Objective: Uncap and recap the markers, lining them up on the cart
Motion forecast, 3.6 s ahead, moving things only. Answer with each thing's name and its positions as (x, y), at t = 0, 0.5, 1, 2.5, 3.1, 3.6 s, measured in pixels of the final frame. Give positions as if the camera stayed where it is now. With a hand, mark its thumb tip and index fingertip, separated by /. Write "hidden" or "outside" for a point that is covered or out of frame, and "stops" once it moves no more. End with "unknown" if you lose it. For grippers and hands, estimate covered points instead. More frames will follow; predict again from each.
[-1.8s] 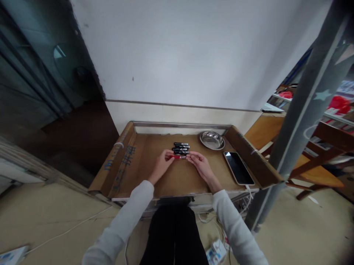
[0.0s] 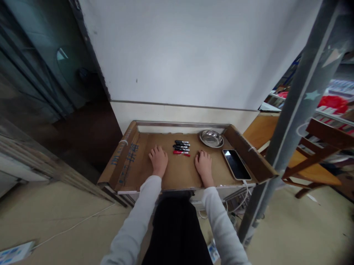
left hand: (164, 152)/(162, 148) (171, 152)/(173, 150) (181, 158)/(180, 155) (181, 153)/(183, 152) (183, 155)/(184, 153) (180, 151)/(181, 148)
right hand: (198, 156)/(198, 152) (196, 156)/(196, 152) (189, 158)/(190, 157) (186, 154)/(184, 152) (193, 151)/(189, 152) (187, 156)/(188, 142)

